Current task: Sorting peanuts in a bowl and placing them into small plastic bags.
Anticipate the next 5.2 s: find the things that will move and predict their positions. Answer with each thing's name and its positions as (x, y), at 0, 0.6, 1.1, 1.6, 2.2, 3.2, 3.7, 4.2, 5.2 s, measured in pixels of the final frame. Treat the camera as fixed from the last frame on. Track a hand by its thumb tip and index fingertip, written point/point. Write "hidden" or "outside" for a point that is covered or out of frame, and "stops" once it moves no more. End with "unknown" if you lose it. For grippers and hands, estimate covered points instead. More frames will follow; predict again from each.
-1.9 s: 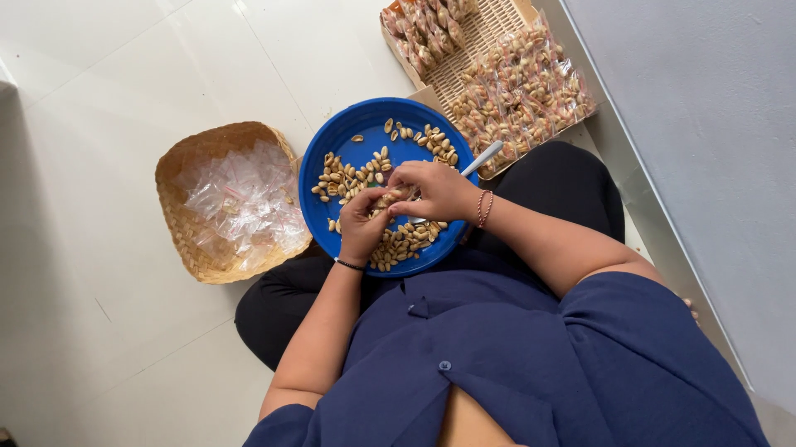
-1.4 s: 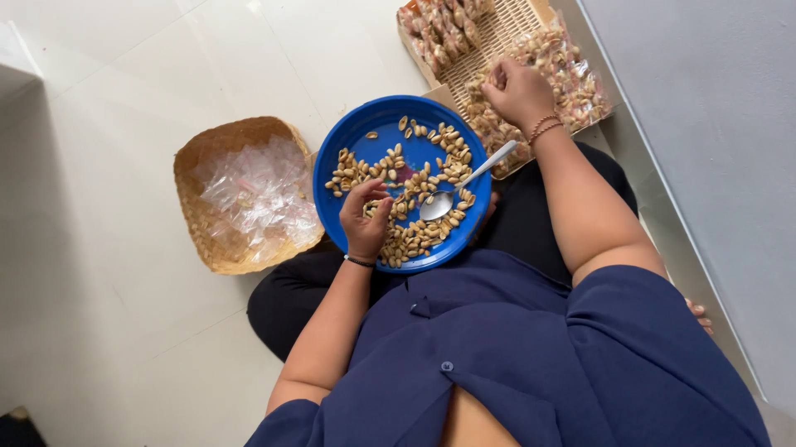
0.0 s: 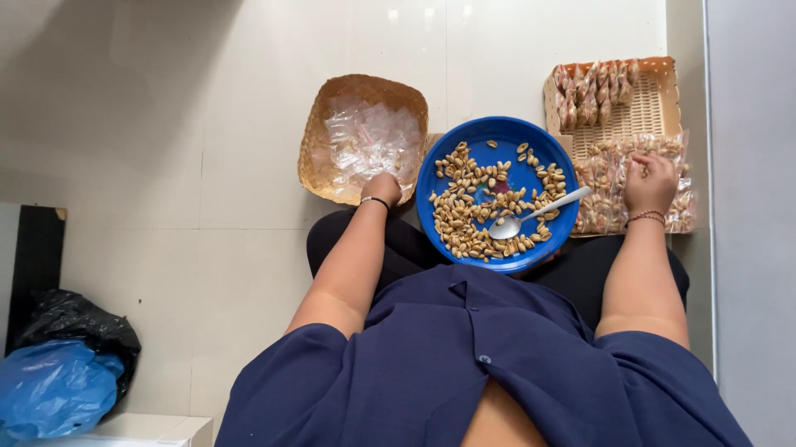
metal spoon: (537, 212) (537, 212) (537, 212) (537, 212) (537, 212) (537, 212) (537, 212) (537, 212) (493, 201)
small clear zip bag: hidden (375, 144) (462, 159) (469, 176) (475, 171) (463, 181) (460, 189) (456, 200) (434, 188)
left hand: (392, 191)/(396, 192) (385, 157)/(387, 152) (447, 163)/(454, 166) (457, 171)/(462, 177) (477, 194)/(469, 184) (456, 190)/(453, 202) (470, 206)/(466, 164) (469, 205)/(466, 189) (451, 184)/(440, 183)
right hand: (637, 165)/(633, 161) (682, 151)/(686, 140) (497, 160)/(480, 154) (481, 179)/(476, 173) (481, 181)/(483, 182) (477, 189)/(472, 195) (470, 187)/(460, 187) (465, 200)/(463, 201) (513, 178)/(510, 173)

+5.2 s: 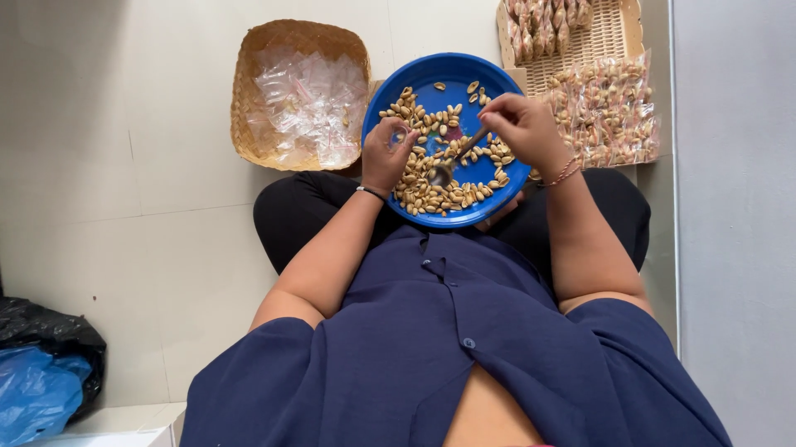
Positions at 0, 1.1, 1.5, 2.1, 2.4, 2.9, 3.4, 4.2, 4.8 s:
metal spoon: (465, 148) (446, 139) (477, 115) (430, 135) (448, 130) (506, 142) (449, 133) (436, 130) (410, 146)
small clear zip bag: (400, 139) (399, 135) (395, 136) (421, 138) (417, 136) (406, 130) (398, 132) (415, 134) (416, 136)
left hand: (418, 133)/(406, 133) (417, 129)/(405, 126) (412, 130)/(401, 127) (429, 138)/(420, 129) (436, 138)/(419, 131) (426, 126)/(412, 125) (419, 121)/(406, 120) (428, 136)/(415, 125) (430, 134)/(419, 125)
right hand: (484, 119)/(481, 114) (471, 123)/(462, 129) (534, 86)/(521, 89) (464, 125)/(458, 126) (494, 121)/(485, 119) (537, 120)/(533, 128) (479, 113)/(470, 117) (483, 121)/(473, 122) (468, 134)/(460, 133)

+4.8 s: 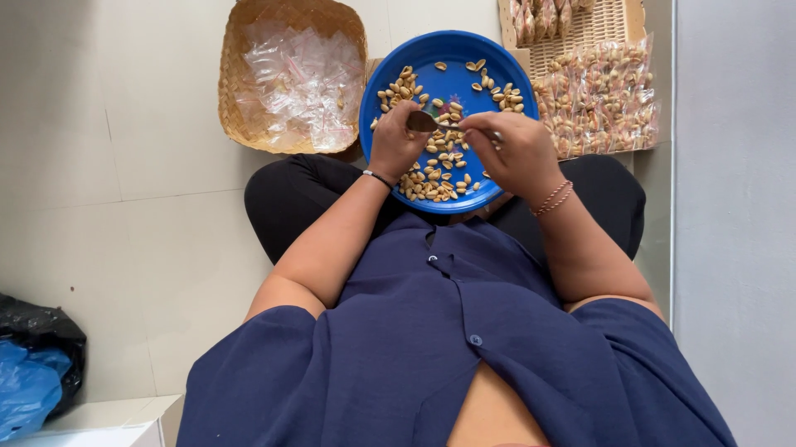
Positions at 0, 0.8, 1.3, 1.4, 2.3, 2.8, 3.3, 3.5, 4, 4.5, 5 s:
metal spoon: (454, 128) (457, 121) (490, 98) (473, 111) (486, 149) (479, 159) (476, 156) (475, 154) stops
small clear zip bag: (415, 128) (413, 125) (410, 125) (411, 123) (374, 118) (377, 118) (440, 129) (452, 131) (495, 123) (532, 126) (539, 129)
left hand: (429, 126)/(419, 117) (427, 124)/(414, 110) (424, 126)/(411, 108) (431, 123)/(411, 108) (408, 119)/(415, 103) (429, 117)/(427, 112) (449, 130)/(456, 116) (452, 139)/(456, 124) (457, 138)/(462, 123) (459, 140)/(456, 121) (463, 131)/(458, 124)
right hand: (472, 126)/(463, 125) (480, 104)/(469, 108) (526, 81)/(514, 82) (492, 105)/(484, 104) (516, 173)/(507, 165) (525, 189)/(524, 176) (455, 151)/(457, 137) (458, 144)/(461, 136) (464, 141)/(467, 126) (467, 141)/(469, 137) (471, 141)/(479, 120)

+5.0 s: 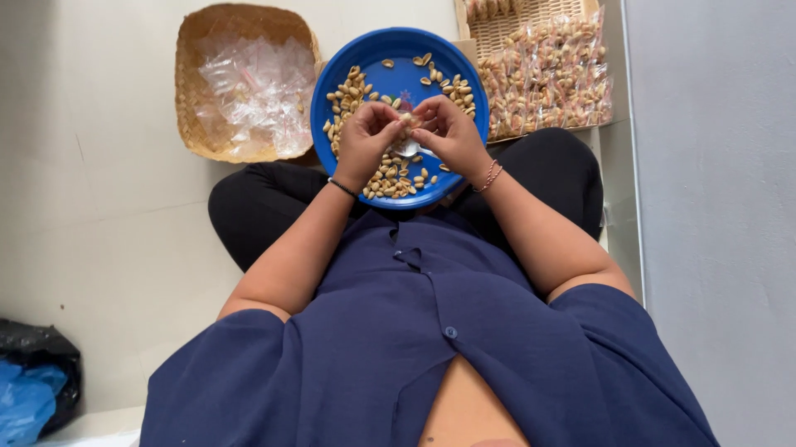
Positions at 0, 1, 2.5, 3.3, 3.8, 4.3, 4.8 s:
blue plastic bowl of peanuts: (399, 118) (399, 118) (387, 108) (380, 84) (374, 91) (396, 99) (417, 157)
rectangular wicker tray of peanut packets: (531, 37) (531, 37) (531, 37) (529, 2) outside outside outside
small clear zip bag: (405, 124) (401, 122) outside outside stops
left hand: (402, 124)/(396, 117) (413, 128)/(395, 97) (303, 67)/(303, 79) (294, 53)/(297, 59) outside outside/(384, 23) (411, 65)/(405, 100)
right hand: (411, 133)/(416, 112) (409, 128)/(414, 122) outside/(477, 6) (553, 108)/(558, 119) (575, 72)/(572, 76) (532, 53)/(548, 33) (509, 97)/(528, 90)

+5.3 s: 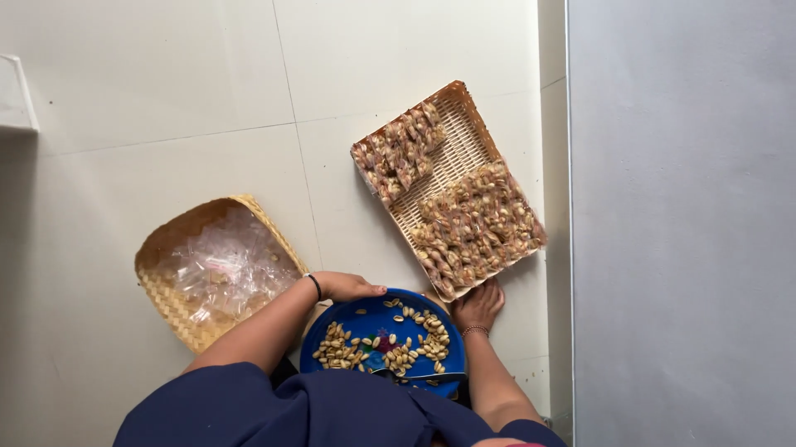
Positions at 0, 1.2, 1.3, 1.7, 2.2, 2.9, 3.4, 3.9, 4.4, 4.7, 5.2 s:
blue plastic bowl of peanuts: (383, 348) (395, 280) (391, 268) (379, 275) (346, 300) (276, 326) (258, 326) (247, 333) (247, 339) (253, 333) (278, 318)
metal spoon: (420, 376) (420, 376) (420, 376) (420, 376) (420, 376) (273, 394) (190, 338) (186, 379) (265, 344) (241, 424) (293, 379)
rectangular wicker tray of peanut packets: (448, 190) (457, 155) (461, 163) (467, 198) (463, 234) (403, 252) stops
left hand: (384, 288)/(371, 302) (390, 207)/(376, 204) (380, 196)/(371, 190) (354, 196)/(351, 185) (323, 193)/(319, 191) (237, 248)/(244, 240) (234, 245)/(244, 233) (228, 242)/(236, 230) (230, 242)/(237, 231) (235, 237)/(243, 225) (254, 223)/(255, 211)
right hand: (459, 294)/(475, 286) (486, 215)/(484, 192) (488, 224)/(482, 205) (498, 271)/(490, 250) (496, 298)/(487, 299) (360, 299)/(362, 294) (314, 239)/(313, 237) (346, 251)/(339, 248) (395, 246)/(387, 241) (379, 321)/(368, 307) (389, 291)/(382, 282)

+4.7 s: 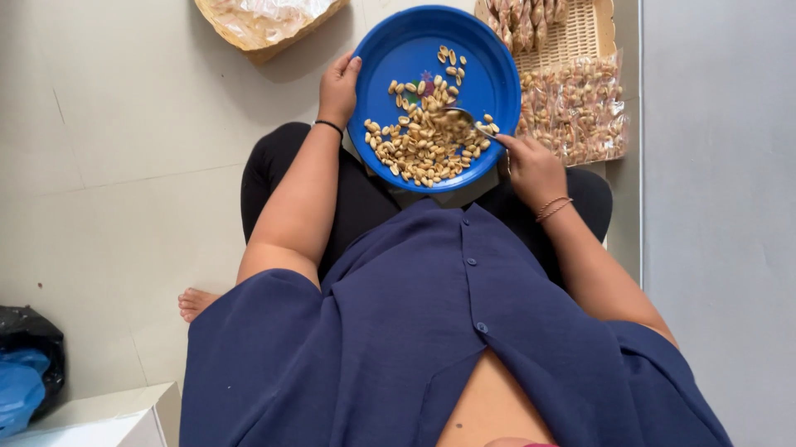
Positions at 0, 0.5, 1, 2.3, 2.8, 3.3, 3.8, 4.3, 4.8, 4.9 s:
blue plastic bowl of peanuts: (433, 99) (449, 98) (456, 62) stops
metal spoon: (480, 129) (501, 121) (524, 72) stops
woven basket of empty plastic bags: (269, 5) (269, 5) outside (291, 3) stops
small clear zip bag: hidden hidden hidden (280, 29) (440, 68) (448, 88) (448, 96) (441, 90) (441, 104) (431, 108)
left hand: (356, 60)/(360, 52) (370, 54)/(368, 44) outside (276, 40)/(275, 34) (422, 68)/(422, 60) (449, 98)/(441, 99) (438, 101)/(437, 103) (448, 108)/(443, 72) (448, 116)/(443, 111) (446, 110)/(441, 103)
right hand: (511, 153)/(501, 138) (514, 132)/(506, 123) (569, 93)/(560, 81) (562, 98)/(554, 90) (466, 65)/(454, 60) (448, 98)/(452, 99) (457, 89)/(455, 92) (457, 93)/(452, 94) (453, 113)/(434, 119) (473, 103)/(455, 101)

